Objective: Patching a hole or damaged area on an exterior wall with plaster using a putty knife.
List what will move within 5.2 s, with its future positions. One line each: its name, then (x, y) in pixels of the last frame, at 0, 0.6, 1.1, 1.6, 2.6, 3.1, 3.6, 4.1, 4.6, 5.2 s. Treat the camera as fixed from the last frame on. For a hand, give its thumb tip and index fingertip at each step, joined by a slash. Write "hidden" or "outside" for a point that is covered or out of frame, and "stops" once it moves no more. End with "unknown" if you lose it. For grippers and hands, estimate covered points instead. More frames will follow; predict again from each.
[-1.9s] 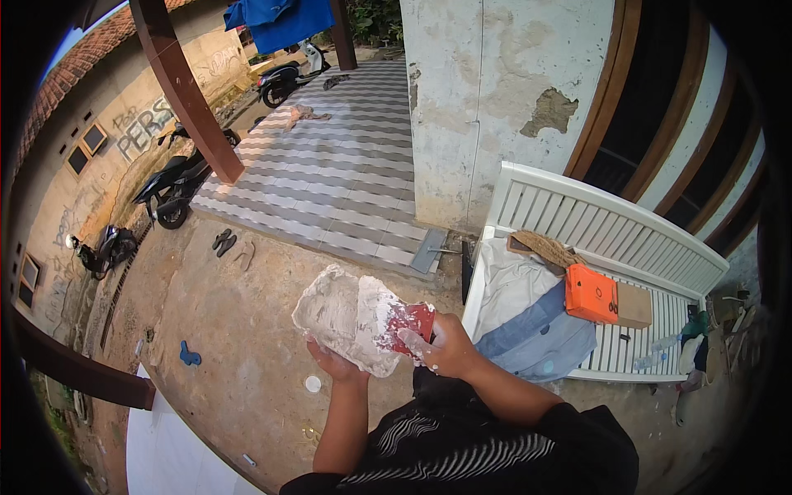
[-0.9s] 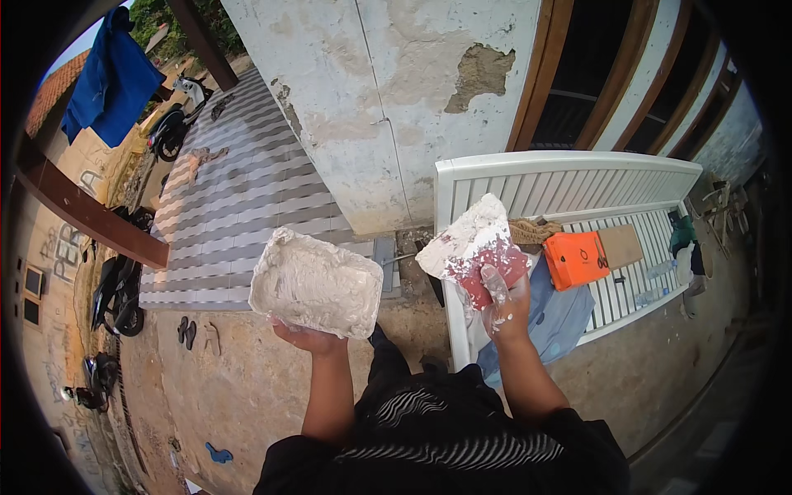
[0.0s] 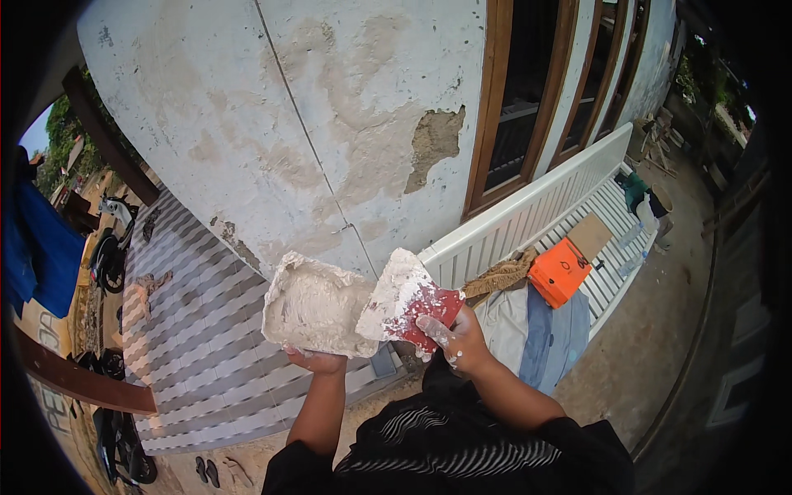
plastic tub of plaster: (318, 307) (330, 267) hidden hidden (329, 235) (327, 235) (315, 244) stops
red putty knife: (410, 303) (403, 235) (391, 190) (377, 202) (374, 220) (371, 217) (445, 168) (452, 144) (459, 136) (429, 126)
left hand: (284, 346)/(285, 295) (308, 311)/(291, 273) unknown
right hand: (419, 319)/(415, 305) (417, 232)/(404, 230) (406, 196)/(394, 194) (389, 209)/(378, 207) (386, 217)/(378, 214) (387, 211)/(378, 210) (444, 178)/(440, 172) (442, 154)/(446, 149) (444, 142)/(453, 138) (413, 130)/(420, 136)

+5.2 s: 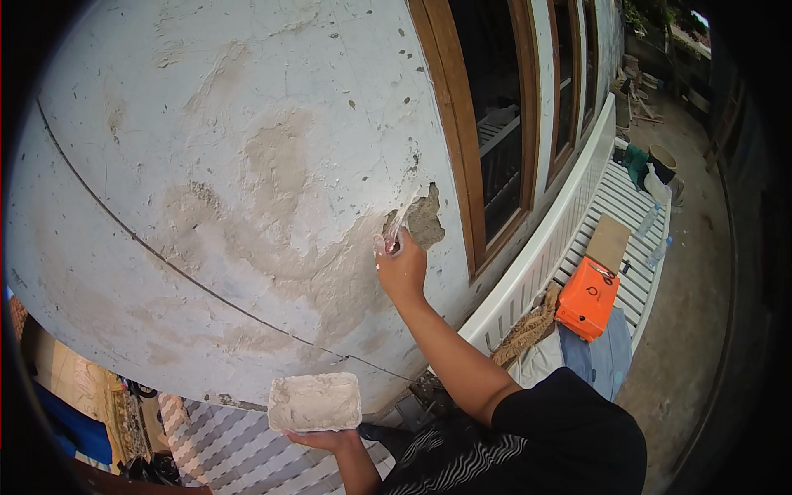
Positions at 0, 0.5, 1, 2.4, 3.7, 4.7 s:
red putty knife: (395, 228) (442, 225) (385, 229) (387, 247) (407, 243) (406, 246)
right hand: (377, 242)/(389, 243) (424, 246)/(425, 246) (382, 255)/(385, 246) (386, 272)/(389, 261) (403, 270)/(408, 255) (404, 271)/(410, 260)

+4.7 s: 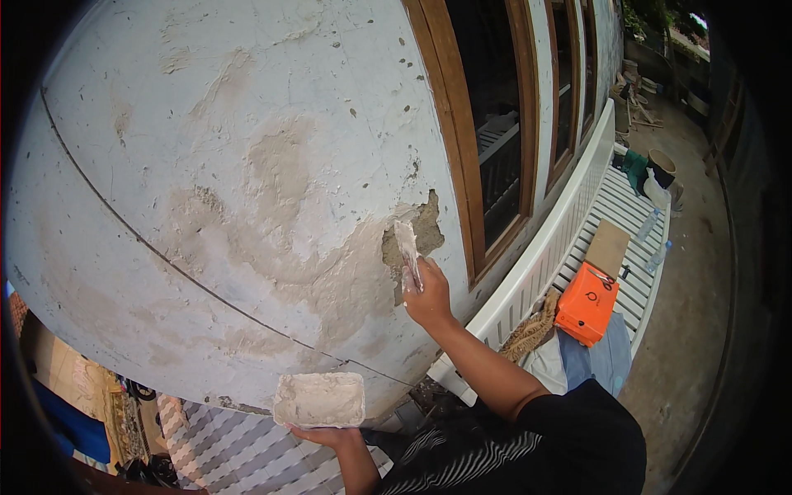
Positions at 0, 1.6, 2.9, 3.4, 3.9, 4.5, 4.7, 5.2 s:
plastic tub of plaster: (319, 400) hidden (345, 390) (355, 388) (344, 384) (355, 380) (365, 383) (368, 387)
red putty knife: (408, 251) (398, 343) (381, 352) (367, 346) (371, 344) (377, 379) (382, 374) (375, 356)
right hand: (407, 276)/(412, 265) (400, 361)/(394, 355) (388, 366)/(385, 362) (377, 363)/(372, 358) (379, 361)/(375, 354) (393, 384)/(385, 371) (392, 383)/(383, 369) (384, 369)/(379, 366)

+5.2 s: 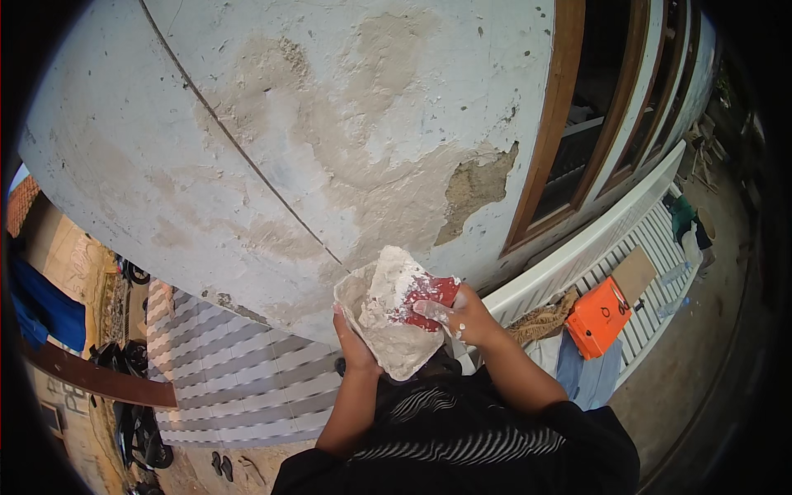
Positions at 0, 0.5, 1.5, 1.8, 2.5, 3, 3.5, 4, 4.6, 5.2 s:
plastic tub of plaster: (387, 322) (368, 310) (392, 314) (388, 310) (375, 313) stops
red putty knife: (410, 291) (422, 337) (426, 299) (440, 280) (500, 215) (479, 185) (514, 167) (483, 183) (484, 190) (500, 186)
left hand: (335, 302)/(366, 279) (318, 294)/(351, 272) (349, 288)/(387, 276) (345, 286)/(381, 274) (328, 295)/(356, 278) (323, 300)/(353, 281) (324, 298)/(354, 281) (321, 302)/(350, 283) (324, 302)/(354, 284) (327, 300)/(357, 284)
right hand: (415, 307)/(408, 302) (451, 343)/(438, 331) (437, 302)/(430, 300) (454, 281)/(444, 277) (497, 227)/(495, 222) (472, 198)/(471, 193) (511, 174)/(508, 159) (483, 185)/(479, 173) (478, 199)/(481, 182) (488, 196)/(499, 182)

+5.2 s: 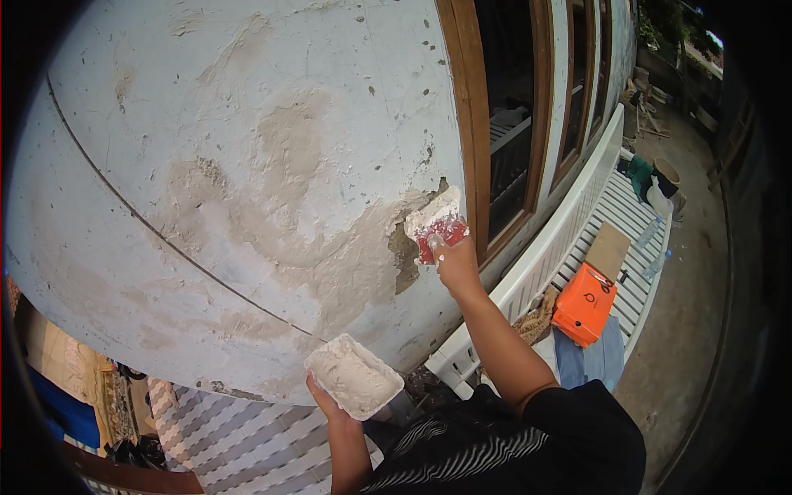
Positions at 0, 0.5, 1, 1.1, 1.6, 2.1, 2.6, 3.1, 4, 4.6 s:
plastic tub of plaster: (354, 376) (350, 377) (344, 383) (347, 382) (345, 395) (340, 393) (340, 393) (343, 386) (345, 393) (355, 396)
red putty knife: (437, 225) (429, 236) (432, 253) (438, 262) (407, 283) (379, 287) (395, 272) (406, 293) (398, 290) (436, 324)
left hand: (308, 370)/(331, 348) (307, 371)/(329, 350) (301, 377)/(322, 356) (302, 377)/(324, 356) (301, 389)/(323, 368) (297, 384)/(320, 365) (297, 385)/(320, 366) (302, 375)/(326, 358) (302, 385)/(324, 367) (310, 394)/(330, 373)
right hand: (428, 239)/(436, 220) (419, 260)/(430, 236) (428, 276)/(439, 254) (434, 280)/(449, 260) (396, 302)/(403, 295) (374, 314)/(378, 299) (386, 299)/(391, 289) (401, 315)/(403, 304) (390, 312)/(395, 304) (440, 340)/(436, 330)

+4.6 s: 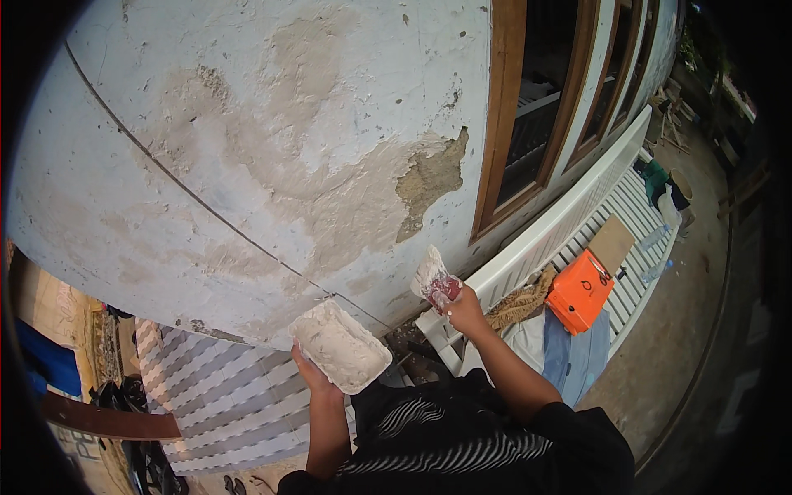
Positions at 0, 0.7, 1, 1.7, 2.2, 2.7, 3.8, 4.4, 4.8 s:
plastic tub of plaster: (340, 346) (325, 330) (347, 328) (370, 339) (373, 341) (370, 338) (343, 343) (329, 351) (324, 349)
red putty knife: (436, 281) (394, 301) (383, 263) (363, 262) (348, 276) (358, 279) (453, 245) (412, 237) (398, 243)
left hand: (293, 339)/(317, 319) (280, 350)/(296, 303) (294, 336)/(316, 294) (327, 329)/(352, 303) (329, 317)/(357, 304) (320, 312)/(350, 295) (294, 330)/(322, 311) (280, 340)/(305, 321) (278, 335)/(302, 319)
right hand: (437, 298)/(434, 287) (410, 292)/(407, 279) (398, 276)/(396, 262) (384, 270)/(384, 251) (363, 279)/(360, 268) (371, 275)/(363, 268) (452, 247)/(450, 241) (400, 255)/(407, 247) (385, 263)/(394, 253)

